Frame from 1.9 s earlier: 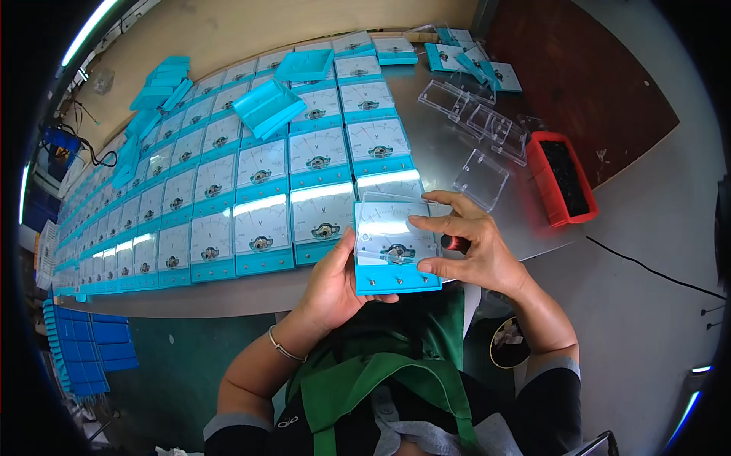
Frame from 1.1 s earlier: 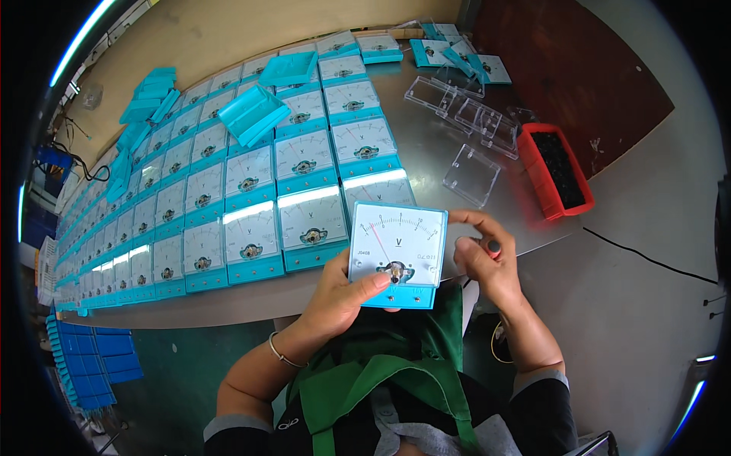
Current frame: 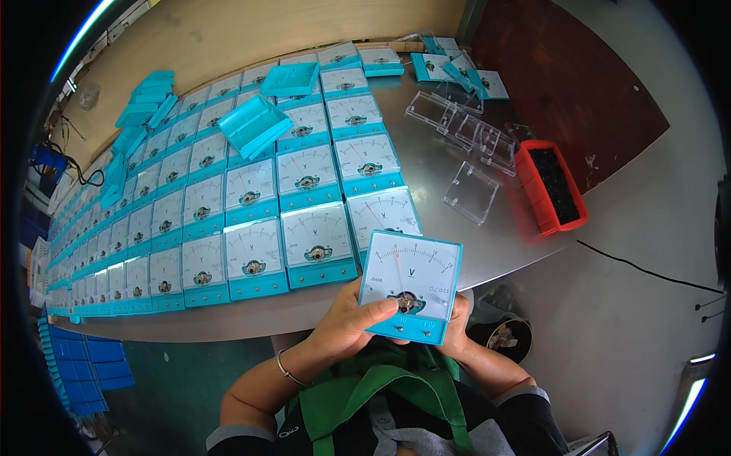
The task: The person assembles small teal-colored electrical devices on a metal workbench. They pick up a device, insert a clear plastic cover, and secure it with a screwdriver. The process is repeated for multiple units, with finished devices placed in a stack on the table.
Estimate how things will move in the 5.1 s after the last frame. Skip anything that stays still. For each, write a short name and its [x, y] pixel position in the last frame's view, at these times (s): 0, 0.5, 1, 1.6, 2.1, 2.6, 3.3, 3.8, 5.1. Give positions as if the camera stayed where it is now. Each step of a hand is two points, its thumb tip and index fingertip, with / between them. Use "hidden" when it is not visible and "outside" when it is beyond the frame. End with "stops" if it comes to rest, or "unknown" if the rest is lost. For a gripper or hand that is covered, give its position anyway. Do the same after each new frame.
teal voltmeter with white dial: [410, 286] [395, 242] [306, 281] [358, 296] [395, 293] [373, 273] [401, 262] [449, 215] [388, 91]
clear plastic cover: [411, 275] [384, 243] [273, 279] [326, 288] [373, 285] [353, 259] [389, 268] [441, 220] [387, 86]
teal plastic back case: [290, 79] [290, 79] [280, 77] [468, 156] [459, 201] [411, 256] [421, 257] [454, 199] [392, 115]
red-handled screwdriver: hidden [450, 291] [469, 257] [486, 224] hidden hidden [454, 295] [493, 250] hidden
left hand: [394, 301]/[407, 282] [382, 287]/[327, 211] [282, 305]/[292, 211] [335, 322]/[365, 235] [401, 314]/[404, 230] [386, 284]/[360, 211] [434, 329]/[393, 216] [451, 267]/[459, 187] [367, 81]/[351, 63]
right hand: [401, 320]/[406, 299] [416, 291]/[432, 280] [309, 104]/[298, 87] [470, 191]/[468, 190] [465, 235]/[461, 186] [434, 276]/[407, 232] [425, 333]/[424, 239] [458, 250]/[468, 200] [419, 86]/[422, 81]

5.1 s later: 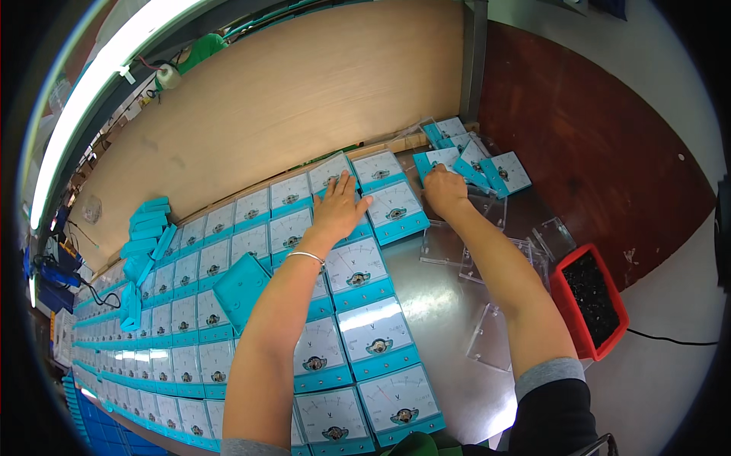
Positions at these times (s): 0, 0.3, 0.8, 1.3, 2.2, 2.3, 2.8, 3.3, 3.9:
teal voltmeter with white dial: [507, 174] [507, 174] [507, 174] [507, 174] [506, 167] [513, 161] [447, 158] [278, 432] outside
left hand: [371, 201]/[350, 177] [372, 205]/[350, 181] [367, 201]/[348, 178] [392, 226]/[388, 184] [462, 359]/[476, 319] [474, 355]/[485, 320] [461, 334]/[469, 293] [292, 440]/[300, 397] outside/[403, 429]
right hand: [430, 189]/[434, 181] [422, 179]/[423, 164] [361, 188]/[375, 172] [483, 324]/[496, 301] [499, 178]/[507, 170] [509, 174]/[515, 166] [501, 171]/[490, 156] [366, 453]/[371, 431] outside

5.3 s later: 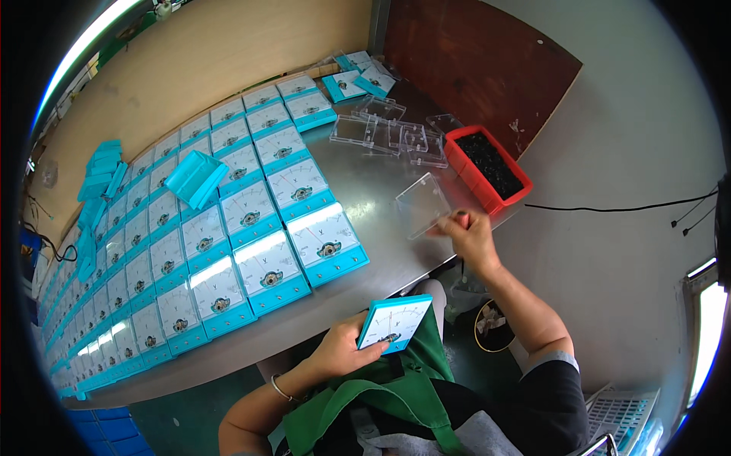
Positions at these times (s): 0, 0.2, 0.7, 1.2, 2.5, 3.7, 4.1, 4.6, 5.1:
red-handled screwdriver: [460, 220] [451, 235] hidden hidden [427, 254] [442, 222] [453, 231] [440, 225] [430, 217]
teal voltmeter with white dial: [394, 324] [392, 329] [424, 287] [415, 293] [408, 290] [413, 296] [412, 293] [411, 288] [388, 298]
clear plastic cover: [424, 205] [401, 232] [405, 234] [400, 241] [398, 239] stops
left hand: [384, 348]/[388, 324] [378, 351]/[383, 331] [409, 315]/[415, 295] [394, 322]/[406, 298] [393, 321]/[401, 301] [390, 321]/[389, 308] [391, 324]/[394, 308] [389, 324]/[395, 307] [382, 328]/[383, 302]
right hand: [438, 222]/[439, 228] [433, 241]/[440, 234] [472, 190]/[471, 179] [490, 178]/[489, 175] [417, 263]/[414, 256] [424, 209]/[418, 207] [441, 234]/[431, 229] [421, 221]/[414, 224] [409, 214]/[400, 213]

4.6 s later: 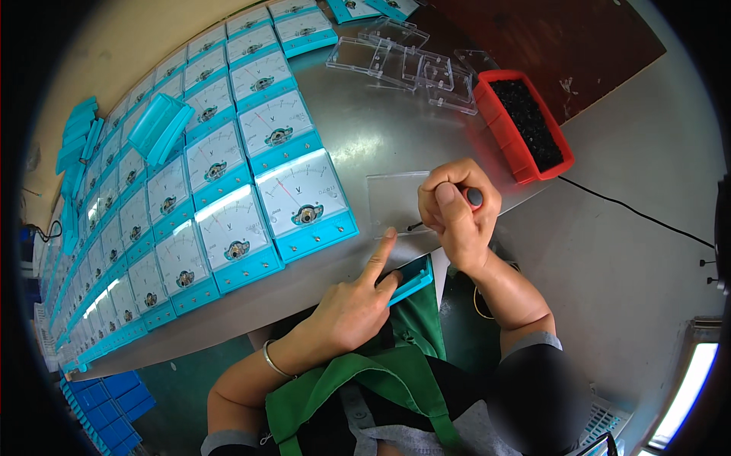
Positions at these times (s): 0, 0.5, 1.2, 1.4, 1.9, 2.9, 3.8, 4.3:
red-handled screwdriver: [463, 202] [450, 189] [424, 240] [409, 232] [392, 248] hidden [291, 319] [177, 121]
teal voltmeter with white dial: [410, 284] [381, 288] [334, 252] [332, 255] [338, 260] [357, 272] [213, 265] [197, 308]
clear plastic cover: [399, 204] [395, 210] [355, 225] [343, 223] [332, 243] [357, 259] [204, 276] hidden
small black plastic adjuster: [410, 228] [406, 233] [369, 260] [355, 254] hidden hidden hidden hidden
left hand: [380, 304]/[389, 284] [370, 314]/[374, 281] [341, 279]/[337, 246] [306, 266]/[333, 246] [278, 251]/[326, 242] [339, 305]/[353, 260] [252, 320]/[161, 231] [144, 324]/[189, 229]
right hand: [436, 192]/[426, 194] [421, 180]/[407, 176] [387, 282]/[378, 202] [375, 282]/[367, 203] [366, 288]/[349, 222] [363, 298]/[359, 284] [266, 312]/[268, 294] [178, 120]/[177, 115]

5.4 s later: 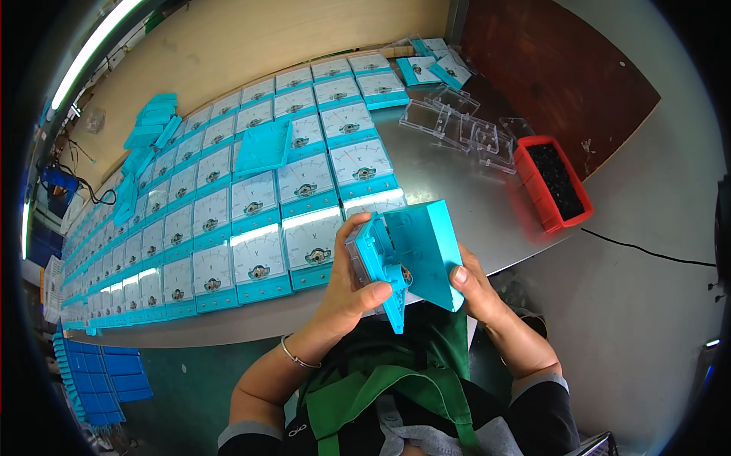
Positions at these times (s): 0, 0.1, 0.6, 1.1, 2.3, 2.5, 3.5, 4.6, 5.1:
red-handled screwdriver: hidden hidden hidden [491, 282] [505, 225] [513, 218] [502, 232] [490, 145] hidden
teal voltmeter with white dial: [383, 274] [375, 273] [383, 280] [411, 226] [468, 200] [465, 195] [455, 201] [447, 177] [432, 167]
clear plastic cover: [359, 261] [352, 263] [368, 276] [402, 235] [472, 191] [469, 191] [454, 191] [448, 167] [431, 156]
teal plastic back case: [426, 253] [416, 258] [398, 260] [430, 217] [470, 208] [467, 207] [459, 219] [458, 194] [443, 186]
left hand: [392, 288]/[364, 211] [384, 288]/[358, 213] [402, 315]/[364, 226] [435, 273]/[407, 199] [452, 221]/[464, 189] [450, 222]/[456, 187] [435, 230]/[454, 198] [424, 204]/[445, 172] [413, 192]/[435, 161]
right hand: [456, 269]/[419, 233] [443, 278]/[412, 234] [408, 322]/[400, 237] [455, 295]/[468, 228] [478, 222]/[483, 183] [485, 223]/[486, 192] [475, 235]/[477, 204] [469, 167]/[462, 141] [445, 132]/[444, 130]

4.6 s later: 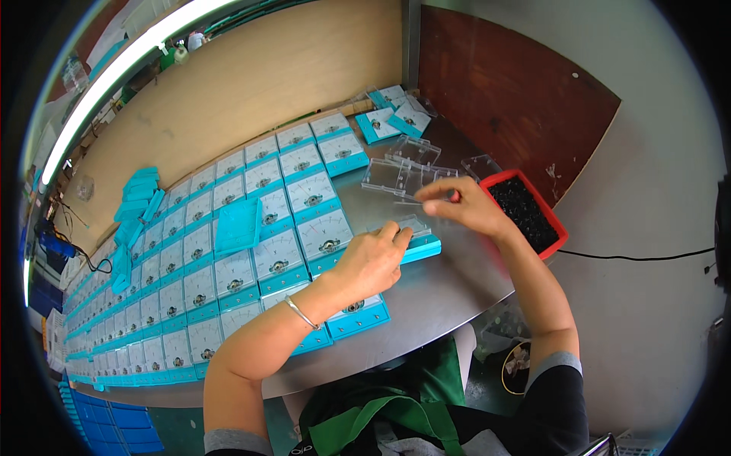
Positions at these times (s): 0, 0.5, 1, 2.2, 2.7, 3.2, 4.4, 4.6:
red-handled screwdriver: [448, 197] hidden hidden [448, 262] [475, 281] hidden [462, 313] [466, 333]
teal voltmeter with white dial: [409, 237] [394, 229] [365, 192] [360, 185] stops
clear plastic cover: [408, 228] [391, 219] [363, 184] [357, 178] stops
teal plastic back case: [421, 252] [407, 245] [381, 211] [368, 204] stops
teal voltmeter with white dial: [378, 125] [378, 125] [378, 125] [378, 125] [378, 125] [378, 125] [392, 291] [408, 298]
clear plastic cover: hidden hidden hidden [433, 228] [409, 308] hidden hidden hidden
clear plastic cover: hidden hidden hidden [457, 183] [457, 183] [442, 174] [470, 247] [470, 247]
left hand: [390, 266]/[406, 233] [379, 255]/[395, 223] [371, 214]/[365, 193] [377, 273]/[395, 270] [402, 332]/[412, 305] [417, 361]/[425, 345] [381, 317]/[410, 299] [377, 305]/[411, 300]
right hand: [429, 224]/[420, 199] [410, 185]/[409, 183] [413, 174]/[415, 168] [449, 263]/[450, 260] [445, 292]/[447, 270] [450, 194]/[451, 190] [436, 307]/[434, 288] [446, 335]/[444, 318]

